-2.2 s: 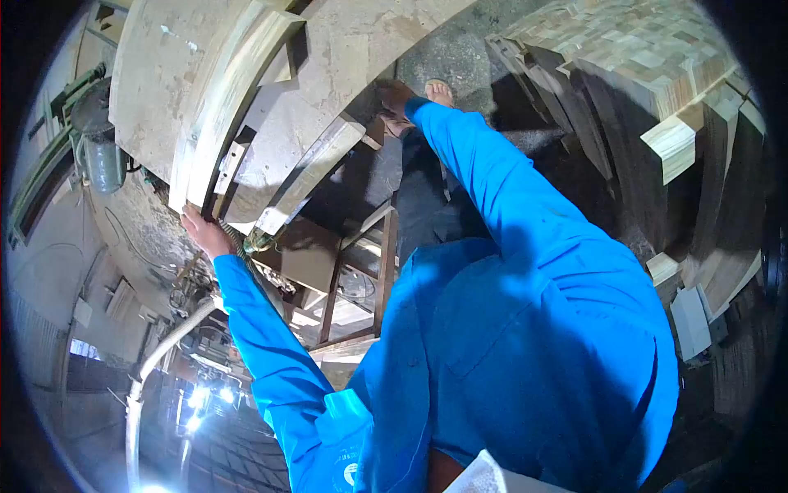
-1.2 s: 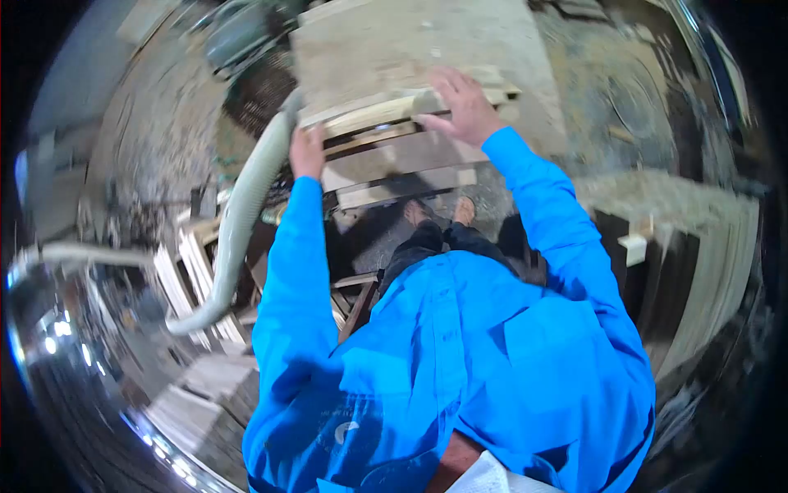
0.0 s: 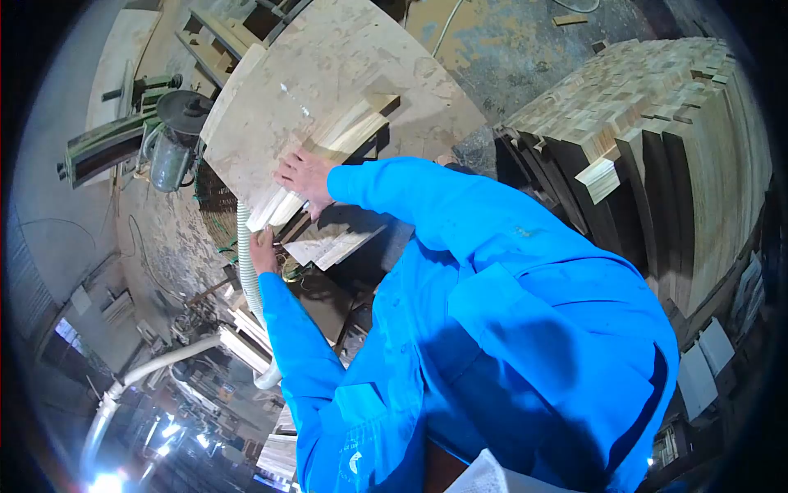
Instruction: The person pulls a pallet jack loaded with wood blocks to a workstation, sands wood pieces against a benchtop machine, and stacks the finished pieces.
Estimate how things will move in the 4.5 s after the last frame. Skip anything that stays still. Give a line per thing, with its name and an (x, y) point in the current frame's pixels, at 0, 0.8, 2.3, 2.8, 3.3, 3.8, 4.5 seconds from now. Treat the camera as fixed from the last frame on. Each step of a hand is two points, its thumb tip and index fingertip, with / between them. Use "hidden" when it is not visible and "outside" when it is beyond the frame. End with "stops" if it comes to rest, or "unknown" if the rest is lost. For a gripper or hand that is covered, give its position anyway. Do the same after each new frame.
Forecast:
bundle of pale wood strips: (314, 160) (314, 198) (225, 98) (200, 61) (203, 70) (237, 139) (268, 160)
plywood sliding saw table: (339, 117) (339, 117) (244, 63) (217, 39) (210, 54) (251, 86) (272, 120)
left hand: (268, 226)/(261, 225) (302, 251)/(278, 258) (259, 138)/(239, 133) (225, 97)/(208, 95) (224, 107)/(217, 104) (284, 154)/(265, 155) (412, 335)/(395, 339)
right hand: (317, 213)/(278, 173) (325, 225)/(286, 193) (231, 124)/(202, 97) (202, 88)/(179, 65) (208, 92)/(187, 73) (250, 145)/(216, 126) (292, 164)/(253, 140)

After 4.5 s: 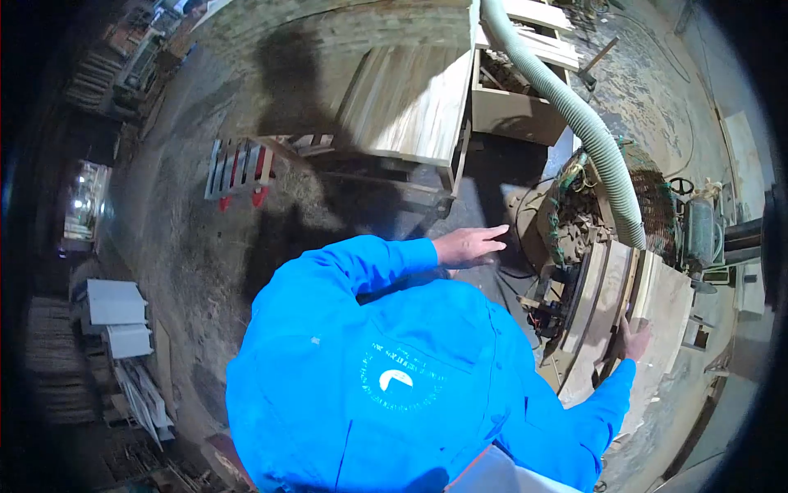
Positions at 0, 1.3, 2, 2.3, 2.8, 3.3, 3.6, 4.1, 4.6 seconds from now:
bundle of pale wood strips: (640, 318) (329, 88) (332, 84) (339, 88) hidden hidden hidden hidden hidden
plywood sliding saw table: (640, 330) (609, 344) stops
single long wood strip: hidden hidden hidden hidden hidden (380, 460) (377, 462) (383, 466) (387, 477)
left hand: (489, 262)/(503, 247) (327, 116)/(304, 102) (322, 154)/(322, 109) (331, 153)/(329, 114) (399, 200)/(420, 181) (439, 488)/(458, 492) outside/(454, 490) (452, 492)/(455, 487) outside
right hand: (624, 319)/(651, 321) (435, 169)/(461, 147) (422, 169)/(447, 154) (428, 187)/(453, 175) (401, 310)/(439, 339) (283, 444)/(290, 448) (310, 433)/(319, 433) (311, 440)/(317, 434) (287, 448)/(287, 449)

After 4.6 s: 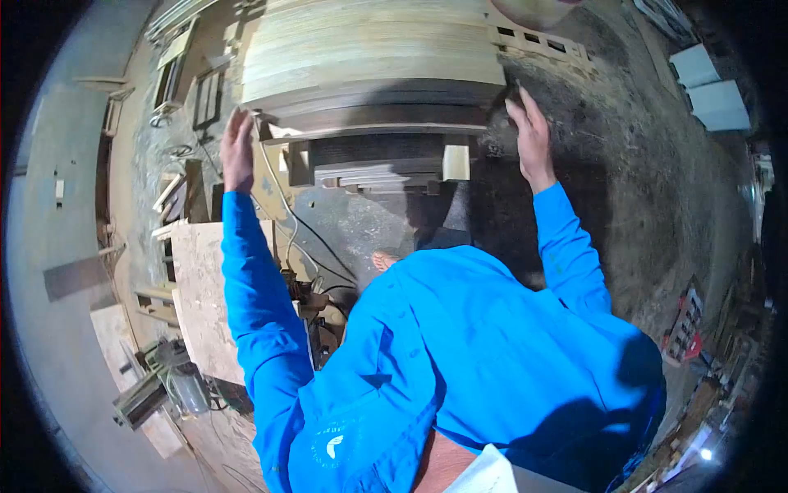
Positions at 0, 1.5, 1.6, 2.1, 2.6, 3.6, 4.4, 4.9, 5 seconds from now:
bundle of pale wood strips: (376, 95) (308, 183) (281, 227) (223, 346) (234, 353) (239, 334) (240, 331) (240, 341) (240, 344)
left hand: (244, 121)/(242, 107) (209, 241)/(220, 226) (204, 298)/(214, 286) (233, 405)/(232, 398) (244, 405)/(242, 401) (254, 397)/(255, 391) (251, 387)/(255, 389) stops
right hand: (514, 102)/(513, 91) (449, 137)/(440, 128) (389, 157)/(385, 150) (203, 292)/(205, 284) (227, 302)/(205, 301) (234, 343)/(217, 328) (258, 349)/(222, 343) (259, 354)/(221, 351) (259, 355)/(222, 352)

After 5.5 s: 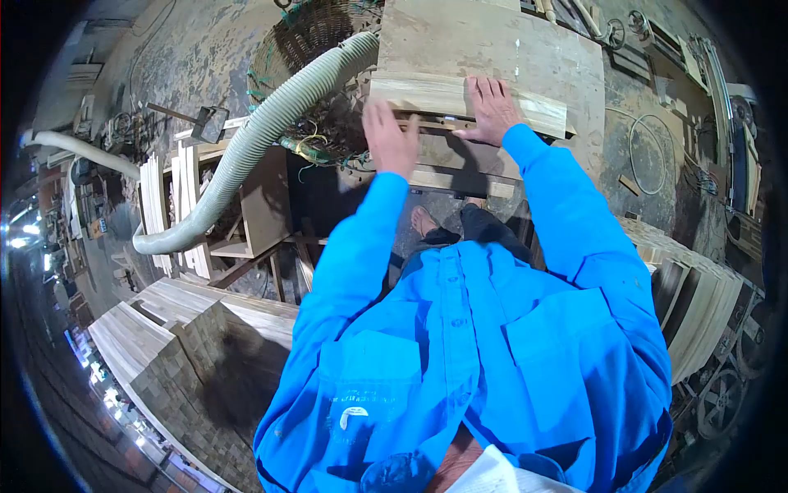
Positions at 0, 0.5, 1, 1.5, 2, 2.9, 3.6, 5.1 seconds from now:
plywood sliding saw table: (486, 86) (491, 44) outside outside outside (487, 18) (486, 49) (486, 49)
bundle of pale wood strips: (470, 102) (475, 45) outside outside outside (479, 15) (489, 40) (468, 50)
left hand: (413, 118)/(381, 98) (453, 112)/(445, 86) (452, 15)/(446, 1) outside outside (449, 58)/(433, 42) (399, 38)/(385, 34) (402, 50)/(380, 46)
right hand: (459, 131)/(471, 76) (464, 73)/(477, 23) outside outside outside (467, 38)/outside (516, 59)/(542, 35) (438, 65)/(445, 26)

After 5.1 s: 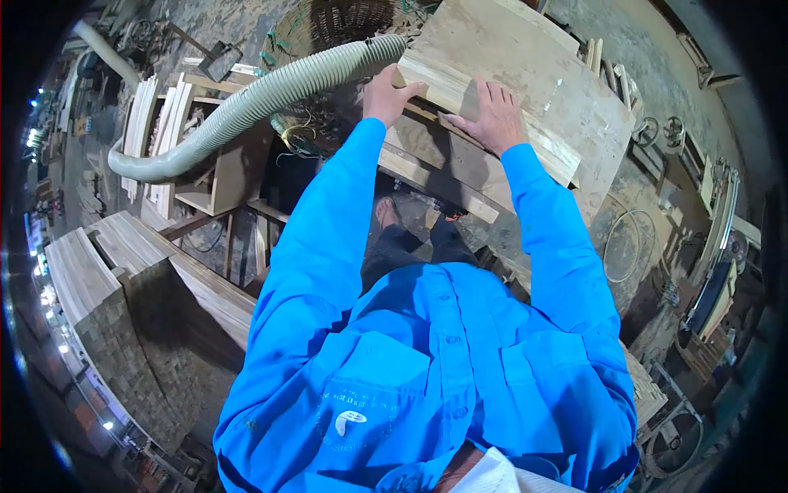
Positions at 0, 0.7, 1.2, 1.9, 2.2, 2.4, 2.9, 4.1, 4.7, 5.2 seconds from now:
plywood sliding saw table: (505, 105) (505, 105) (505, 105) (505, 105) (506, 114) (511, 112) (509, 111) (503, 126) stops
bundle of pale wood strips: (490, 112) (460, 100) (457, 97) (471, 104) (477, 109) (486, 104) (497, 107) (492, 115) (485, 116) (481, 139)
left hand: (422, 85)/(403, 69) (411, 87)/(401, 72) (413, 84)/(396, 64) (406, 104)/(379, 82) (441, 178)/(447, 151) (440, 173)/(451, 149) (450, 158)/(462, 139) (406, 53)/(397, 56) (389, 64)/(388, 64) (390, 69)/(390, 68)
right hand: (452, 116)/(480, 77) (448, 117)/(473, 78) (450, 118)/(476, 79) (451, 119)/(478, 81) (456, 114)/(483, 79) (460, 107)/(491, 76) (463, 107)/(490, 74) (477, 128)/(505, 99) (488, 133)/(508, 114) (550, 160)/(550, 165)

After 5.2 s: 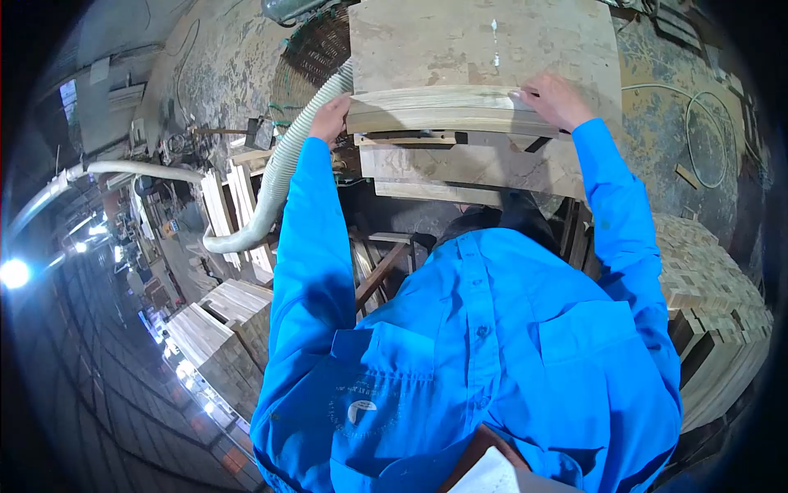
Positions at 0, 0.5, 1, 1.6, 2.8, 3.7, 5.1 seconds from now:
plywood sliding saw table: (480, 86) (480, 86) (480, 86) (480, 86) (480, 86) (489, 41) (489, 19)
bundle of pale wood strips: (449, 110) (439, 108) (435, 117) (436, 118) (444, 71) (442, 60) (461, 45)
left hand: (346, 98)/(351, 94) (340, 100)/(341, 95) (338, 111)/(347, 100) (340, 120)/(344, 108) (379, 97)/(341, 82) (441, 132)/(430, 108) (451, 102)/(442, 82)
right hand: (520, 92)/(529, 95) (519, 86)/(530, 91) (520, 97)/(526, 94) (473, 109)/(478, 76) (415, 96)/(418, 46) (427, 79)/(430, 29) (428, 59)/(437, 23)

